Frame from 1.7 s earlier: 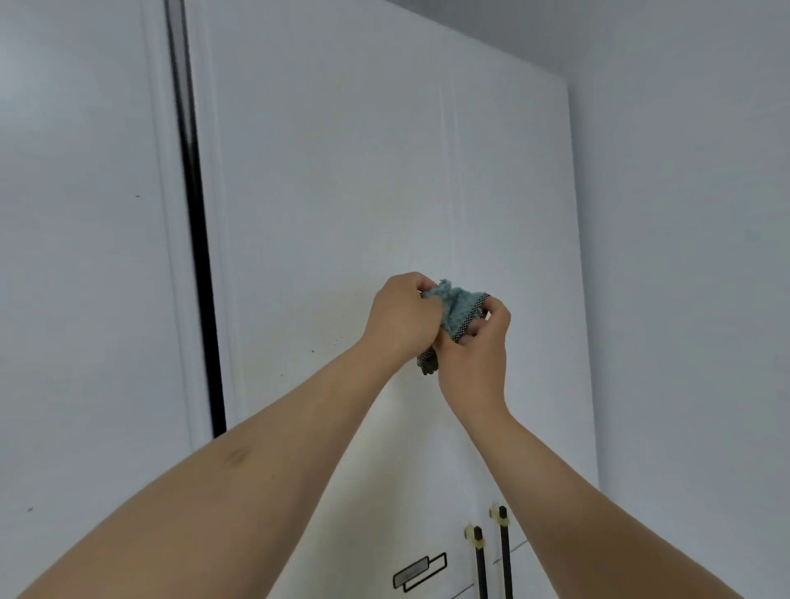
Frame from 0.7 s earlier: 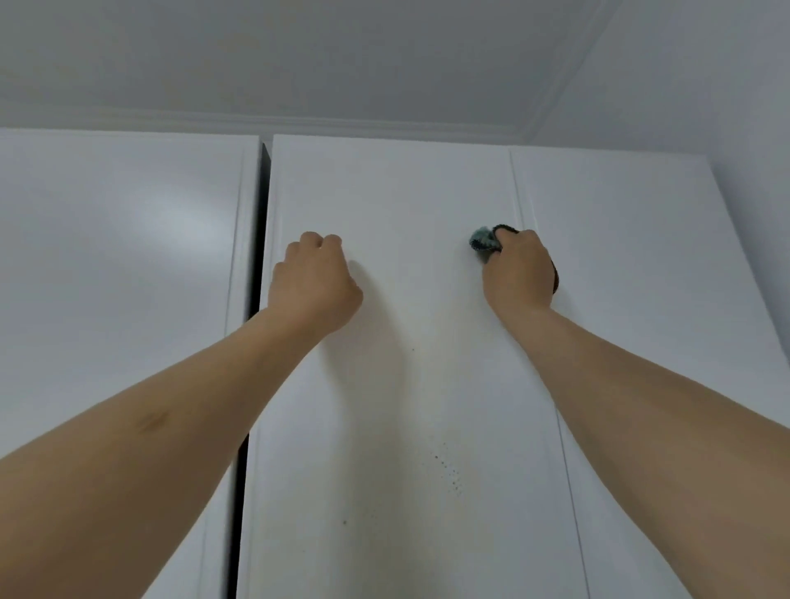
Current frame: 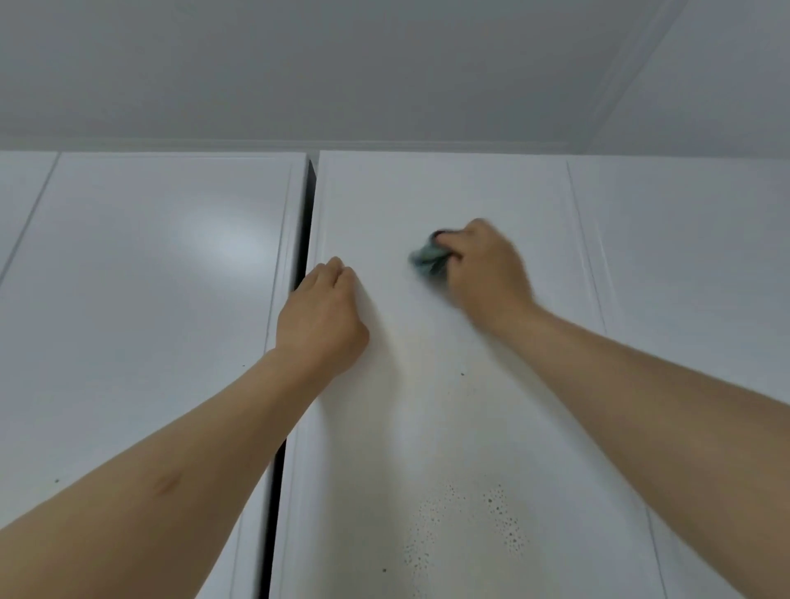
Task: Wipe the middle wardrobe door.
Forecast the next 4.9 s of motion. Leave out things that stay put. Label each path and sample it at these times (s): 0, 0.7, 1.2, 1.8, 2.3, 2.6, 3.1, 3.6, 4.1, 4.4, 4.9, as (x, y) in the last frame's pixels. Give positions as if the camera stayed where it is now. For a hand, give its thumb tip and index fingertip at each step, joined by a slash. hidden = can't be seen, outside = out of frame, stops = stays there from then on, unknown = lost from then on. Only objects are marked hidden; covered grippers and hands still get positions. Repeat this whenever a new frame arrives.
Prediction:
teal cleaning cloth: (436, 253) (390, 216) (504, 211) (468, 239) (517, 193) (431, 175) (483, 189) (371, 202) (553, 224) (490, 257) (509, 285)
left hand: (335, 314)/(347, 285) (313, 279)/(331, 277) (299, 304)/(320, 294) (325, 284)/(331, 278) (354, 267)/(361, 269) (328, 254)/(347, 242) (355, 241)/(351, 232) (326, 235)/(334, 191) (379, 259)/(377, 241) (375, 262)/(375, 260) (355, 292)/(364, 286)
right hand: (446, 252)/(430, 243) (371, 228)/(360, 214) (474, 223)/(481, 207) (445, 259)/(457, 239) (475, 209)/(492, 202) (395, 197)/(405, 183) (446, 215)/(465, 190) (347, 251)/(328, 214) (515, 243)/(529, 225) (448, 285)/(456, 258) (496, 331)/(481, 291)

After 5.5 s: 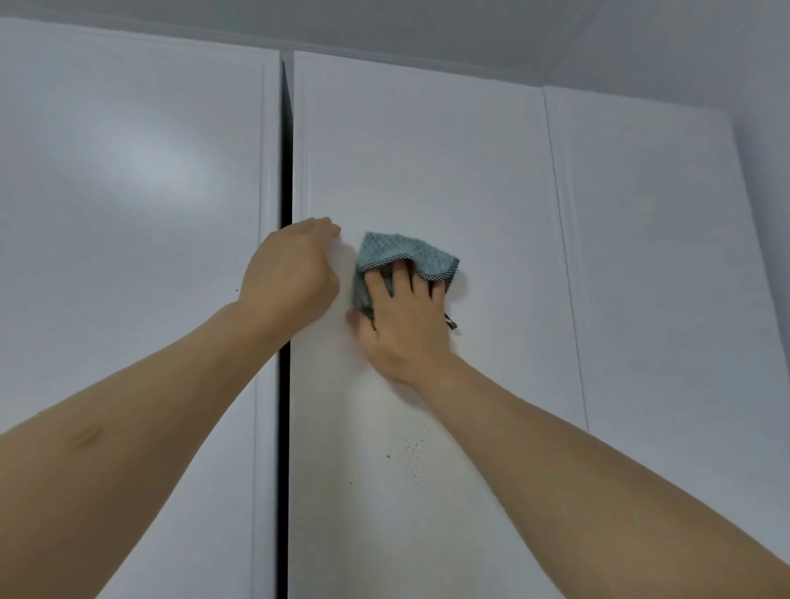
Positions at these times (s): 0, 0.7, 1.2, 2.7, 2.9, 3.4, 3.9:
teal cleaning cloth: (404, 266) (533, 245) (411, 229) (526, 299) (443, 298) (455, 290) (543, 329)
left hand: (310, 257)/(328, 242) (361, 273)/(352, 276) (346, 256)/(338, 248) (344, 302)/(340, 282) (352, 288)/(346, 298) (371, 277)/(354, 298) (367, 288)/(353, 296)
right hand: (362, 311)/(372, 277) (498, 266)/(512, 241) (374, 266)/(376, 238) (490, 306)/(508, 285) (402, 322)/(416, 293) (463, 305)/(449, 287) (559, 336)/(555, 327)

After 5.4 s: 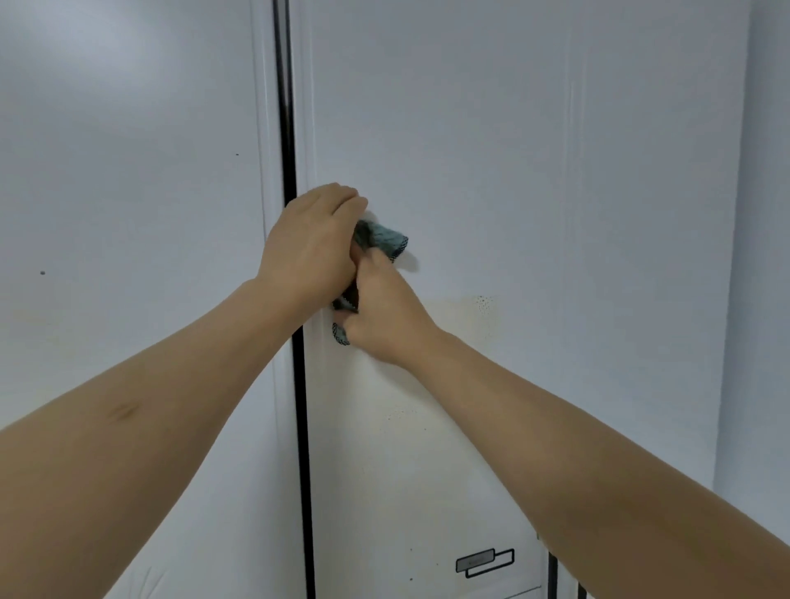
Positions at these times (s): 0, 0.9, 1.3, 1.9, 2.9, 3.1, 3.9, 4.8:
teal cleaning cloth: (375, 247) (532, 286) (392, 265) (463, 324) (498, 349) (510, 346) (479, 311) (539, 315)
left hand: (337, 237)/(351, 213) (321, 239)/(354, 213) (291, 254)/(325, 220) (290, 284)/(331, 246) (470, 319)/(492, 329) (492, 299)/(503, 309) (355, 292)/(372, 253) (343, 311)/(369, 271)
right hand: (341, 311)/(338, 256) (512, 326)/(528, 284) (385, 318)/(377, 263) (480, 347)/(463, 347) (524, 347)/(509, 313) (495, 357)/(501, 323) (484, 332)/(478, 328) (536, 338)/(547, 314)

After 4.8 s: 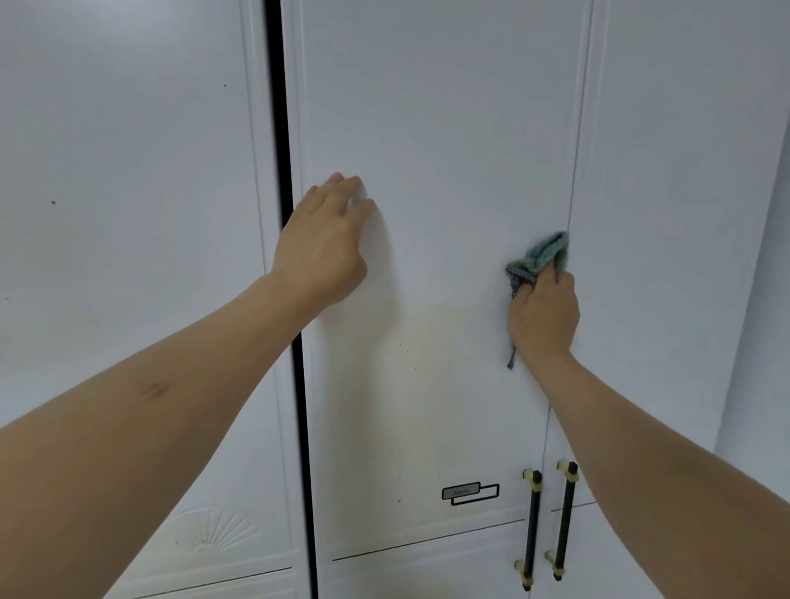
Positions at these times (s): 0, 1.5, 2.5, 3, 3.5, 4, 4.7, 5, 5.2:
teal cleaning cloth: (537, 262) (408, 259) (409, 315) (544, 313) (407, 347) (351, 391) (337, 369) (390, 364) (498, 324)
left hand: (328, 246)/(357, 209) (297, 280)/(330, 231) (369, 294)/(394, 245) (381, 292)/(404, 263) (271, 320)/(311, 282) (273, 344)/(316, 300) (290, 331)/(321, 287) (322, 351)/(355, 309) (320, 358)/(355, 311)
right hand: (531, 286)/(546, 261) (407, 287)/(413, 245) (419, 353)/(412, 312) (552, 339)/(550, 304) (401, 376)/(410, 337) (363, 411)/(345, 385) (336, 387)/(323, 354) (396, 386)/(382, 356) (506, 345)/(502, 309)

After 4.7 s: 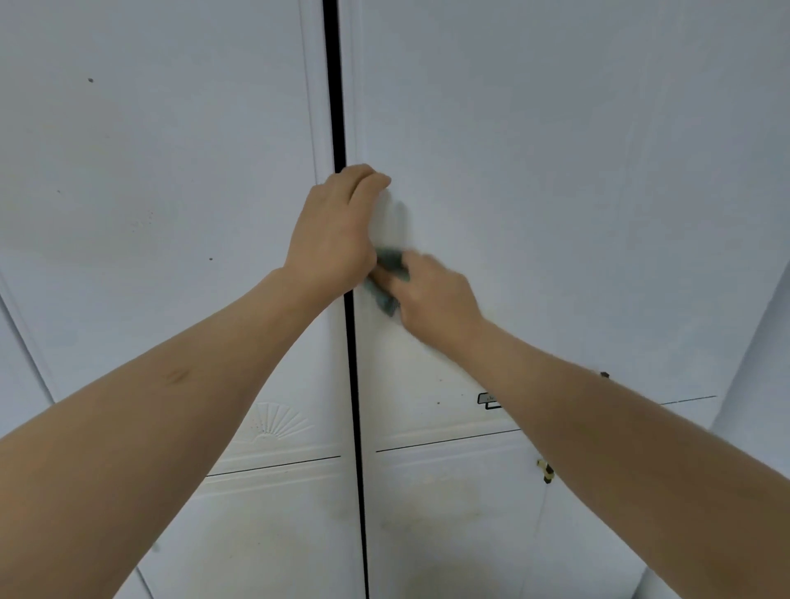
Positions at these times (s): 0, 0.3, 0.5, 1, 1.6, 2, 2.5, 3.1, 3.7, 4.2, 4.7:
teal cleaning cloth: (388, 274) (439, 271) (551, 231) (388, 315) (511, 308) (536, 304) (544, 289) (524, 274) (422, 264) (482, 316) (419, 277)
left hand: (349, 228)/(376, 184) (377, 252)/(409, 211) (375, 259)/(407, 213) (385, 254)/(410, 206) (492, 275)/(493, 276) (520, 262)/(517, 263) (443, 253)/(441, 243) (402, 282)/(434, 231) (349, 267)/(375, 223) (372, 294)/(407, 247) (381, 284)/(406, 238)
right hand: (387, 292)/(373, 260) (445, 293)/(431, 263) (559, 252)/(556, 216) (403, 320)/(386, 286) (520, 295)/(490, 286) (531, 296)/(533, 284) (540, 310)/(533, 290) (530, 305)/(524, 266) (423, 304)/(426, 253) (490, 353)/(484, 304) (420, 328)/(406, 291)

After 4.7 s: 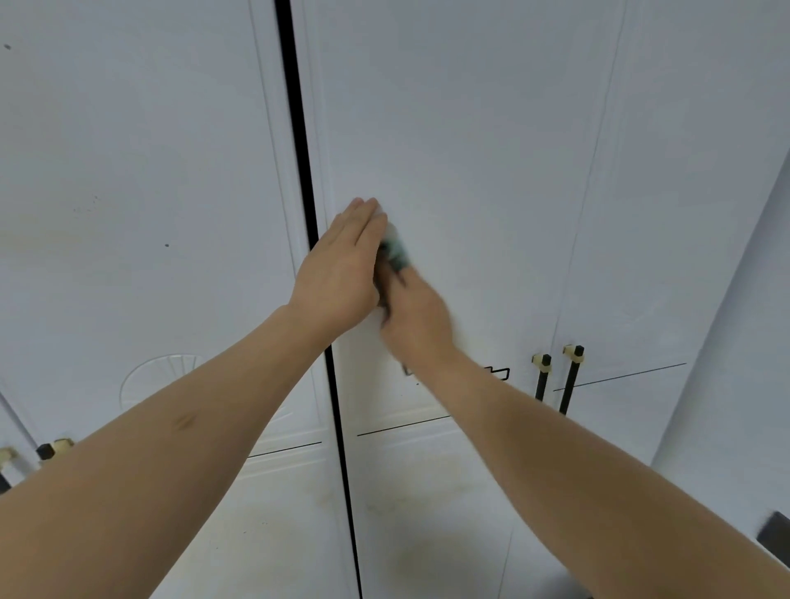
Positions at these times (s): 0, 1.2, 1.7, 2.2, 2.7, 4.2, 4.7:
teal cleaning cloth: (391, 257) (414, 300) (466, 260) (407, 177) (469, 190) (496, 325) (359, 341)
left hand: (350, 265)/(375, 217) (377, 277)/(414, 261) (414, 254)/(418, 259) (314, 229)/(344, 216) (374, 240)/(397, 218) (314, 321)/(346, 259) (317, 334)/(341, 278)
right hand: (395, 309)/(378, 272) (417, 299)/(396, 273) (469, 236)/(466, 246) (386, 190)/(395, 174) (469, 216)/(469, 176) (481, 359)/(501, 315) (353, 370)/(354, 323)

